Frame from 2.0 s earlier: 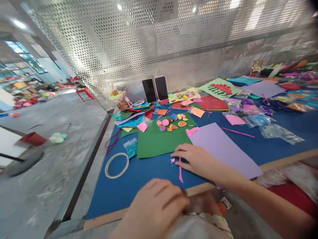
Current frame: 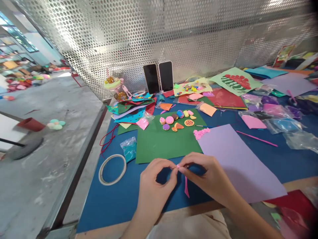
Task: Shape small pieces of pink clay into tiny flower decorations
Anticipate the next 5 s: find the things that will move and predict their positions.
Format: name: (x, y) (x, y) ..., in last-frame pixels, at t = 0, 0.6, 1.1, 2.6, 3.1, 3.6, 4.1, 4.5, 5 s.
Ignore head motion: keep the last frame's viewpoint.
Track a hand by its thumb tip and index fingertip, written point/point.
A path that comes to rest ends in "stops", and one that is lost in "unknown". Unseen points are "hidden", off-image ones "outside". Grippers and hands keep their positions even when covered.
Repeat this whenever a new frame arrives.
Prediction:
small pink clay lump: (178, 167) (183, 160) (185, 159) (177, 163) (175, 168) (171, 171) (171, 171) (171, 173) (179, 166)
tiny pink clay petal: hidden (174, 163) hidden (164, 176) (163, 181) hidden hidden hidden hidden
left hand: (175, 169)/(177, 171) (171, 167)/(176, 168) (174, 187)/(173, 175) (165, 193)/(166, 176) (160, 193)/(162, 181) (170, 175)/(172, 171) (168, 173)/(171, 175) (169, 174)/(171, 177) (162, 176)/(171, 173)
right hand: (180, 167)/(178, 171) (185, 161)/(184, 165) (187, 161)/(186, 162) (179, 164)/(177, 167) (177, 170)/(176, 173) (175, 173)/(173, 176) (173, 173)/(171, 175) (175, 173)/(173, 178) (181, 166)/(180, 170)

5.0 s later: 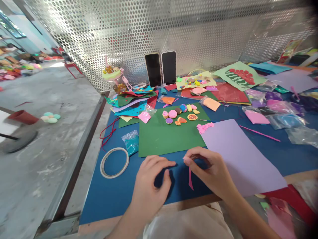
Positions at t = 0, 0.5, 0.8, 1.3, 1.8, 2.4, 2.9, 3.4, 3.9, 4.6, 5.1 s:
small pink clay lump: (184, 159) (184, 160) (184, 161) (177, 164) (172, 163) (178, 162) (176, 160) (178, 161) (183, 157) stops
tiny pink clay petal: hidden hidden hidden hidden (167, 156) (173, 152) (176, 153) (175, 152) (180, 159) (180, 156) (180, 156)
left hand: (167, 169)/(176, 166) (183, 192)/(179, 174) (181, 189)/(178, 175) (159, 183)/(166, 169) (162, 171)/(167, 160) (167, 166)/(172, 155) (170, 168)/(175, 156) (170, 167)/(175, 156) (170, 179)/(180, 162) (175, 176)/(181, 160) (176, 177)/(180, 160)
right hand: (186, 159)/(185, 163) (186, 160)/(186, 164) (186, 161)/(186, 165) (182, 164)/(180, 167) (179, 165)/(172, 166) (185, 160)/(179, 159) (182, 160)/(178, 163) (184, 159)/(181, 163) (184, 157)/(185, 160) stops

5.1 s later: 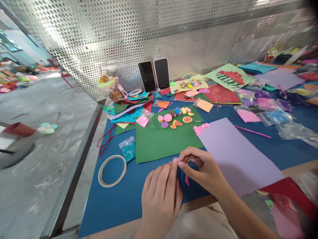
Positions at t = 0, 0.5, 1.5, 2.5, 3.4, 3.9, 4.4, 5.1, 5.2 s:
tiny pink clay petal: (175, 160) (173, 166) (165, 161) (174, 164) stops
left hand: (173, 181)/(176, 164) (170, 177)/(172, 162) (166, 163)/(166, 165) (176, 167)/(177, 168) (170, 175)/(173, 170) (175, 178)/(175, 171) (174, 180)/(176, 176) (169, 172)/(172, 171) (170, 172)/(173, 171)
right hand: (178, 163)/(179, 164) (179, 163)/(182, 166) (178, 166)/(176, 164) (180, 167)/(177, 168) (185, 163)/(183, 167) (180, 166)/(177, 168) (180, 165)/(177, 167) stops

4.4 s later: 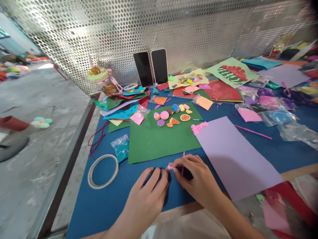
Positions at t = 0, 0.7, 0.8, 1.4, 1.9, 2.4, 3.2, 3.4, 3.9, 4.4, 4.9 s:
left hand: (167, 185)/(170, 179) (163, 175)/(166, 174) (164, 175)/(167, 173) (163, 170)/(164, 170) (159, 179)/(163, 182) (161, 171)/(164, 173) (166, 166)/(168, 167) (167, 167)/(170, 169) (167, 168)/(170, 170) (167, 170)/(169, 172) (165, 168)/(166, 170)
right hand: (175, 167)/(172, 170) (177, 167)/(174, 170) (177, 167)/(174, 170) (178, 167)/(175, 171) (174, 171)/(170, 173) (173, 168)/(172, 172) (170, 163)/(171, 168) (170, 164)/(171, 168) (171, 169)/(171, 171) stops

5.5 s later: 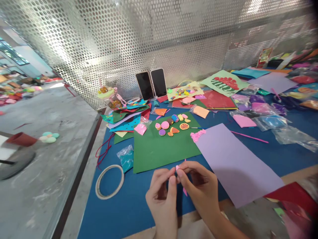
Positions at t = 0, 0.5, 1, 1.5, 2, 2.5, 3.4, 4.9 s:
small pink clay lump: (177, 167) (172, 173) (173, 170) (173, 169) (172, 171) (171, 173) (170, 171) (171, 176)
left hand: (173, 176)/(176, 173) (166, 183)/(169, 180) (169, 180)/(169, 182) (171, 177)/(169, 180) (162, 186)/(163, 186) (160, 186)/(165, 177) (169, 196)/(168, 176) (167, 191)/(169, 176)
right hand: (177, 171)/(177, 172) (176, 175)/(174, 177) (176, 173)/(174, 176) (176, 172)/(175, 175) (177, 174)/(174, 176) (175, 175)/(173, 178) (174, 174)/(171, 175) (171, 178)/(170, 180)

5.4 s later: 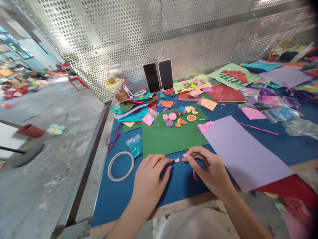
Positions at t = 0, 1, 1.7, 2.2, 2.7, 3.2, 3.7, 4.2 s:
small pink clay lump: (184, 155) (183, 153) (182, 155) (182, 154) (184, 153) (183, 148) (183, 149) (180, 149)
left hand: (170, 166)/(174, 161) (178, 160)/(176, 162) (176, 165)/(176, 165) (170, 162)/(172, 161) (167, 154)/(170, 153) (176, 166)/(178, 151) (181, 174)/(181, 153) (177, 171)/(179, 152)
right hand: (187, 156)/(186, 158) (185, 154)/(185, 157) (186, 155)/(185, 157) (185, 155)/(184, 159) (187, 154)/(186, 157) (185, 150)/(184, 150) (186, 151)/(185, 151) (184, 153)/(182, 152)

